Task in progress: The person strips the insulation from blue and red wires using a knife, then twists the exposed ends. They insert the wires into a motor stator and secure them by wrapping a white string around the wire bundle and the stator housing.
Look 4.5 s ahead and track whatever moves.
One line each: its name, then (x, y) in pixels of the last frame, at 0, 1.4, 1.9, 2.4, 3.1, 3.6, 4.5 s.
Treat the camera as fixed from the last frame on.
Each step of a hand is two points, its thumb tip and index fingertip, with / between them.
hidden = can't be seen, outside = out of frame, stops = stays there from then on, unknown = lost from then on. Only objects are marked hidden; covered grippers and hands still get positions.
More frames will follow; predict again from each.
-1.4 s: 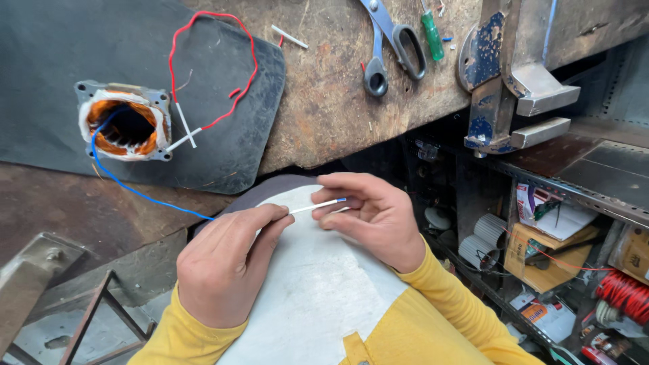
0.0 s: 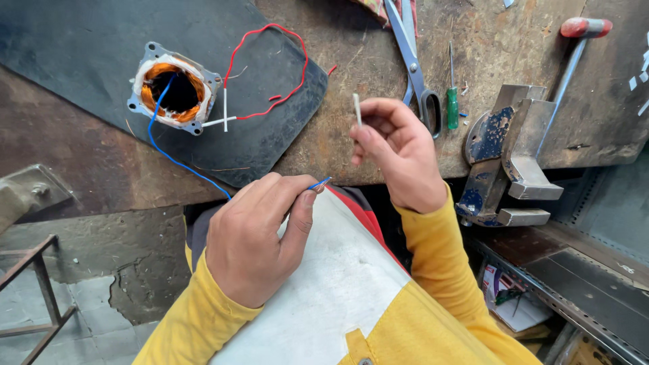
blue wire: (177, 162) (173, 176) (168, 173) (170, 180) (171, 179) (182, 202) (235, 155)
white insulating sleeve: (357, 109) (355, 199) (338, 209) (343, 207) (329, 214) (364, 222) hidden
left hand: (310, 196)/(310, 185) (314, 216)/(314, 203) (296, 224)/(303, 201) (292, 220)/(291, 191) (301, 222)/(295, 209) (359, 224)/(346, 215) (301, 189)/(293, 190)
right hand: (362, 133)/(359, 115) (336, 208)/(336, 193) (328, 216)/(324, 202) (323, 218)/(319, 206) (330, 227)/(324, 196) (439, 197)/(438, 192) (470, 135)/(474, 120)

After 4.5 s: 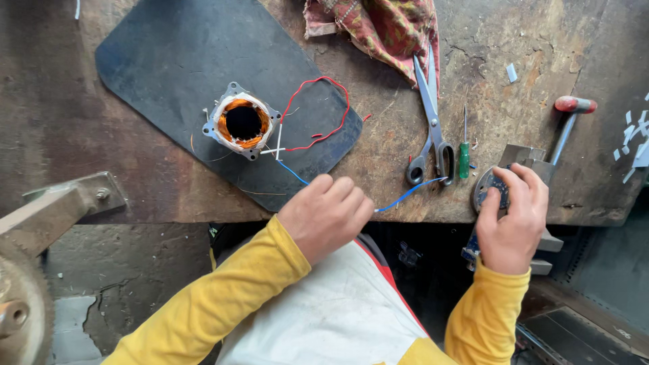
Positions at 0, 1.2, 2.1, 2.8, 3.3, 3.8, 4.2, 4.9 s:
blue wire: (302, 180) (298, 164) (300, 149) (325, 140) (324, 145) (321, 148) (320, 147) (321, 140)
white insulating sleeve: hidden (335, 174) (309, 154) (305, 155) (305, 155) (299, 151) stops
left hand: (353, 215)/(348, 215) (275, 154)/(273, 140) (286, 152)/(286, 140) (287, 148)/(288, 132) (285, 151)/(286, 140) (287, 150)/(281, 139) (284, 149)/(280, 137) (290, 144)/(282, 136)
right hand: (495, 186)/(499, 174) (349, 178)/(347, 172) (312, 157)/(317, 144) (309, 162)/(310, 147) (304, 159)/(308, 146) (306, 158)/(311, 145) (304, 160)/(311, 146) (304, 148)/(310, 146)

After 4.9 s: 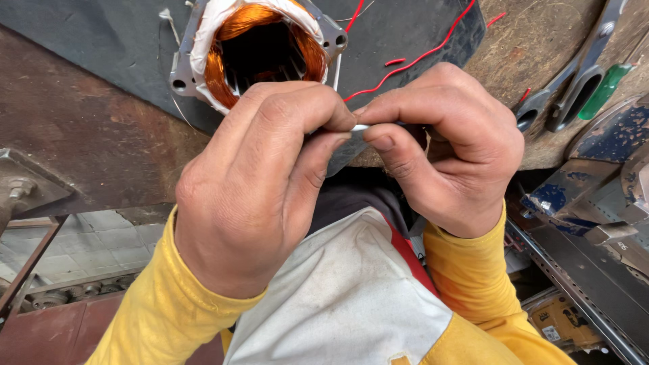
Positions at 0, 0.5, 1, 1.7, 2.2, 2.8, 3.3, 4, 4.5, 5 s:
blue wire: (427, 144) (432, 131) (400, 129) (358, 127) (361, 129) (355, 124) (345, 137) (370, 151) (433, 174) (352, 135)
white insulating sleeve: (360, 128) (366, 129) (356, 132) (391, 120) hidden hidden (360, 188) (389, 167) (421, 178) (399, 140)
left hand: (339, 126)/(329, 121) (331, 131)/(329, 123) (333, 133)/(320, 124) (333, 133)/(315, 134) (336, 134)/(329, 125) (333, 132)/(324, 116) (331, 134)/(309, 130) (306, 138)/(302, 133) (325, 140)/(330, 117) (322, 132)/(309, 125)
right hand: (366, 123)/(378, 114) (371, 128)/(386, 114) (366, 136)/(384, 109) (387, 135)/(412, 94) (370, 126)/(379, 115) (369, 126)/(382, 105) (364, 126)/(355, 109) (336, 138)/(347, 122) (352, 136)/(357, 121) (379, 145)/(389, 120)

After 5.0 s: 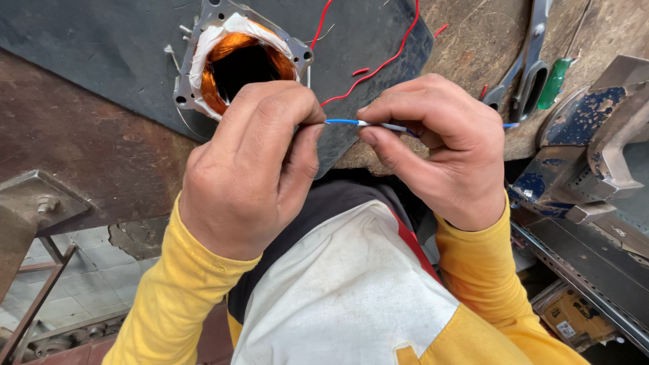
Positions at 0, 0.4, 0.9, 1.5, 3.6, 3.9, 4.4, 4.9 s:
blue wire: (342, 122) (335, 115) (328, 122) (383, 123) (440, 133) (384, 130) (389, 207) (168, 247)
white insulating sleeve: (381, 125) (352, 119) (338, 124) (341, 117) (432, 96) (376, 104) (392, 178) (253, 185)
left hand: (318, 120)/(307, 110) (315, 120)/(305, 109) (312, 121)/(307, 110) (319, 114)/(306, 108) (417, 164)/(454, 143) (409, 149)/(425, 124) (374, 264)/(375, 242) (167, 281)/(173, 248)
right hand: (366, 131)/(371, 108) (356, 130)/(367, 113) (337, 133)/(351, 112) (334, 127)/(345, 100) outside (525, 194)/(509, 187) (405, 227)/(400, 204) (214, 198)/(182, 177)

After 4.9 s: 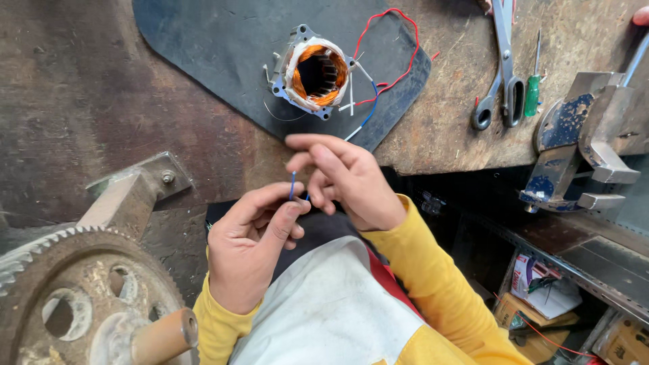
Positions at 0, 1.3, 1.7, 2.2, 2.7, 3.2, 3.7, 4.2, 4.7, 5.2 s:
blue wire: (293, 187) (290, 154) (293, 145) (280, 144) (304, 137) (297, 132) (326, 135) (327, 153) (324, 153) (359, 111)
white insulating sleeve: (353, 134) (321, 141) (325, 136) (321, 131) (335, 128) (323, 136) hidden hidden hidden hidden
thin copper wire: (282, 119) (282, 119) (282, 119) (332, 115) (345, 115) (345, 108) (346, 112) (355, 112) (355, 110) (375, 90)
left hand: (293, 211)/(295, 190) (330, 174)/(332, 153) (325, 172)/(324, 155) (304, 131)/(296, 130) (326, 117)/(318, 116) (309, 117)/(254, 45) (340, 139)/(322, 117) (352, 128)/(349, 115) (350, 123)/(347, 115) (341, 129)/(345, 131)
right hand: (326, 148)/(301, 142) (366, 170)/(362, 165) (352, 169)/(353, 156) (338, 136)/(329, 131) (345, 132)/(337, 124) (346, 121)/(342, 117) (354, 127)/(350, 124) (369, 128)/(363, 130) (368, 133)/(361, 131) (361, 153)/(357, 130)

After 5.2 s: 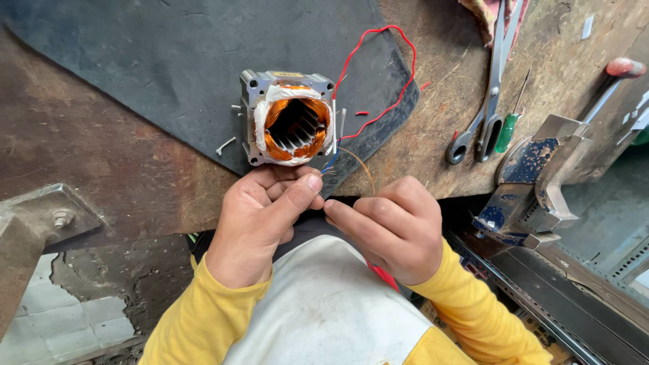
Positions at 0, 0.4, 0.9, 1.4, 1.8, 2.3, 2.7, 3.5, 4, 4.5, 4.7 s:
blue wire: (333, 160) (322, 166) (323, 157) (310, 164) (322, 153) (253, 191) (255, 192) (262, 191) (264, 194) (270, 191) (271, 180)
thin copper wire: (360, 162) (300, 164) (308, 174) (318, 148) (290, 171) (289, 215) (297, 172) (285, 184) (285, 184) (296, 186) (291, 188)
left hand: (309, 181)/(312, 178) (297, 185)/(309, 179) (296, 177)/(306, 172) (293, 175)/(301, 174) (287, 174)/(298, 169) (293, 177)/(296, 164) (289, 175)/(296, 171) (293, 177)/(290, 173) (292, 178)/(295, 174) (296, 181)/(297, 170) (294, 175)/(291, 170)
right hand: (329, 222)/(329, 205) (317, 156)/(318, 135) (335, 202)/(317, 172) (316, 178)/(326, 149) (304, 180)/(312, 167) (316, 165)/(311, 186) (323, 183)/(320, 167) (308, 194)/(305, 175) (306, 208)/(304, 190) (306, 195)/(306, 180) (303, 203)/(304, 182)

